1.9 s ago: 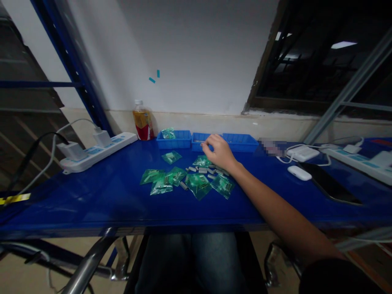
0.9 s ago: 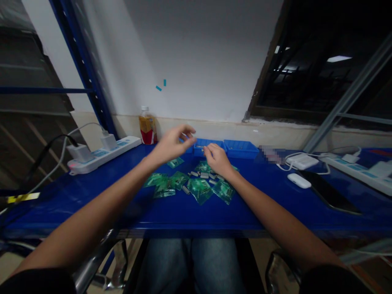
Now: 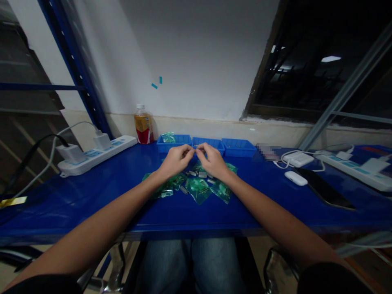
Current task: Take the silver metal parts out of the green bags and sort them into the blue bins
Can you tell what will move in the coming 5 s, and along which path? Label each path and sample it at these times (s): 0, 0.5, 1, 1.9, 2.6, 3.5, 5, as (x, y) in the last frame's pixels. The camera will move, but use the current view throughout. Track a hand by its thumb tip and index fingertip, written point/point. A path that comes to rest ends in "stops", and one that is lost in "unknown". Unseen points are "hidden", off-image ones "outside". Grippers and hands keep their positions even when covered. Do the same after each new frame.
small silver metal part: (195, 149) (213, 142) hidden hidden hidden hidden hidden
small silver metal part: hidden hidden (187, 171) (191, 153) (194, 150) hidden hidden
small silver metal part: hidden hidden hidden hidden hidden (194, 171) (214, 144)
left hand: (195, 151)/(194, 156) (193, 172)/(187, 173) (181, 172)/(187, 173) (192, 155)/(193, 156) (193, 151)/(194, 154) (194, 172)/(193, 171) unknown
right hand: (197, 152)/(197, 153) (213, 143)/(212, 147) (232, 145)/(233, 148) (193, 156)/(192, 154) (196, 153)/(194, 152) (229, 145)/(230, 148) (216, 144)/(216, 146)

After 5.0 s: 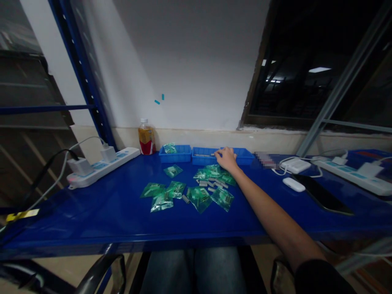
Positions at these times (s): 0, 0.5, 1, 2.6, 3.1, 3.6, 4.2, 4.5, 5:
small silver metal part: hidden hidden hidden (193, 175) (194, 175) (196, 167) (196, 163) (197, 165) (217, 153)

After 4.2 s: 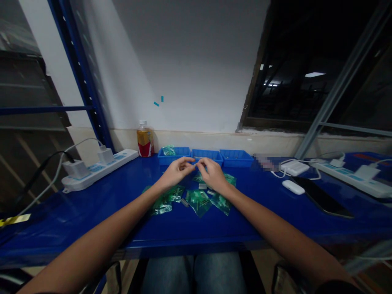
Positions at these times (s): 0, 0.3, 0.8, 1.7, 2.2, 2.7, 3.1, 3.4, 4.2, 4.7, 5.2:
small silver metal part: (195, 165) (196, 167) (216, 155) hidden hidden hidden hidden hidden hidden hidden hidden
small silver metal part: hidden hidden (203, 185) (195, 172) (204, 160) (216, 157) hidden hidden hidden hidden hidden
small silver metal part: hidden hidden hidden hidden hidden (201, 182) (197, 173) (193, 169) (196, 168) (218, 156) hidden
left hand: (196, 167)/(196, 164) (196, 169)/(195, 171) (201, 186)/(203, 184) (191, 173)/(192, 176) (198, 178)/(199, 177) (199, 186)/(201, 181) (198, 178)/(197, 178) (192, 168)/(191, 169) (194, 168)/(192, 173) (196, 182)/(199, 174) (199, 177)/(194, 173)
right hand: (197, 164)/(197, 167) (198, 166)/(197, 167) (215, 157)/(216, 159) (210, 163)/(211, 159) (205, 162)/(206, 163) (217, 157)/(216, 159) (214, 158)/(214, 160) (194, 176)/(194, 172) (199, 167)/(199, 166) (219, 157)/(220, 159) (220, 157)/(219, 159)

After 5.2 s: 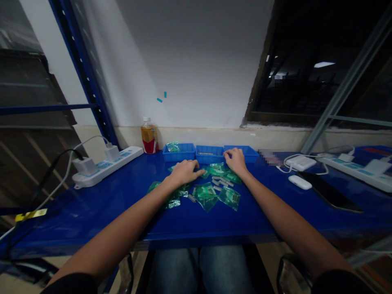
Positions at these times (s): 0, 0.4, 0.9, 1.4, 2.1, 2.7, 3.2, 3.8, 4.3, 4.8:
green plastic bag of parts: (206, 171) (196, 165) (207, 163) (192, 152) hidden hidden hidden hidden hidden hidden
green plastic bag of parts: (173, 169) (173, 169) (173, 169) (173, 169) (173, 169) (201, 161) (203, 154) (205, 156) (180, 141) hidden
left hand: (204, 173)/(199, 169) (196, 170)/(196, 155) (205, 172)/(207, 162) (189, 150)/(188, 153) (181, 161)/(173, 161) (196, 166)/(197, 166) (197, 157)/(197, 162) (201, 160)/(201, 162) (179, 144)/(178, 143) (190, 165)/(192, 163)
right hand: (225, 153)/(224, 155) (219, 154)/(218, 158) (207, 161)/(205, 166) (203, 166)/(197, 159) (199, 171)/(197, 169) (203, 157)/(202, 170) (206, 163)/(199, 159) (207, 162)/(201, 162) (205, 166)/(199, 161) (202, 197)/(195, 182)

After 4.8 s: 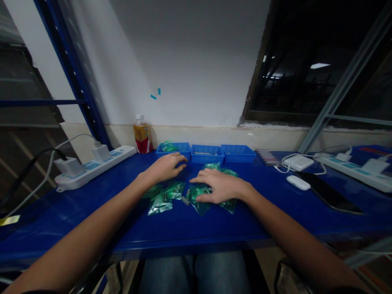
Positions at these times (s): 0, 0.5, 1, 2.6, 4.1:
green plastic bag of parts: (198, 192) (199, 182) (200, 164) (172, 146) hidden
green plastic bag of parts: (175, 190) (175, 190) (175, 190) (175, 190) (192, 164)
left hand: (185, 166)/(187, 163) (192, 177)/(195, 176) (194, 158)/(198, 162) (174, 147)/(175, 144) (193, 166)/(191, 159)
right hand: (196, 200)/(189, 184) (197, 183)/(194, 180) (201, 164)/(197, 163) (195, 174)/(192, 168) (199, 165)/(199, 167)

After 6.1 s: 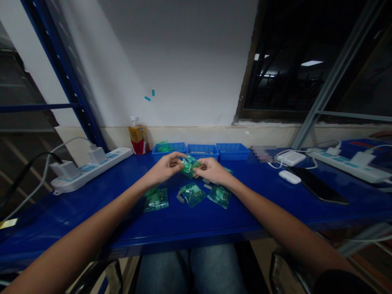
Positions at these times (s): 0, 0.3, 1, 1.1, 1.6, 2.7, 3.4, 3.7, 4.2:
green plastic bag of parts: (190, 166) (192, 168) (191, 165) (192, 166) (194, 164) (190, 165) (168, 147) stops
green plastic bag of parts: (192, 194) (192, 194) (192, 194) (192, 194) (192, 194) (192, 194) (190, 192) (201, 167) (187, 155)
green plastic bag of parts: (156, 199) (156, 199) (156, 199) (156, 199) (156, 199) (156, 199) (160, 200) (178, 183) (176, 185)
left hand: (186, 166)/(187, 159) (188, 168)/(188, 162) (182, 169)/(186, 170) (181, 170)/(188, 171) (186, 165)/(186, 158) (189, 165)/(188, 164) (166, 197)/(175, 175) (184, 175)/(184, 169) (184, 161)/(181, 155)
right hand: (195, 172)/(193, 173) (196, 175)/(195, 177) (199, 165)/(192, 162) (198, 162)/(193, 161) (197, 160)/(197, 156) (192, 167)/(193, 167) (193, 201)/(184, 184) (199, 173)/(197, 170) (195, 168)/(190, 162)

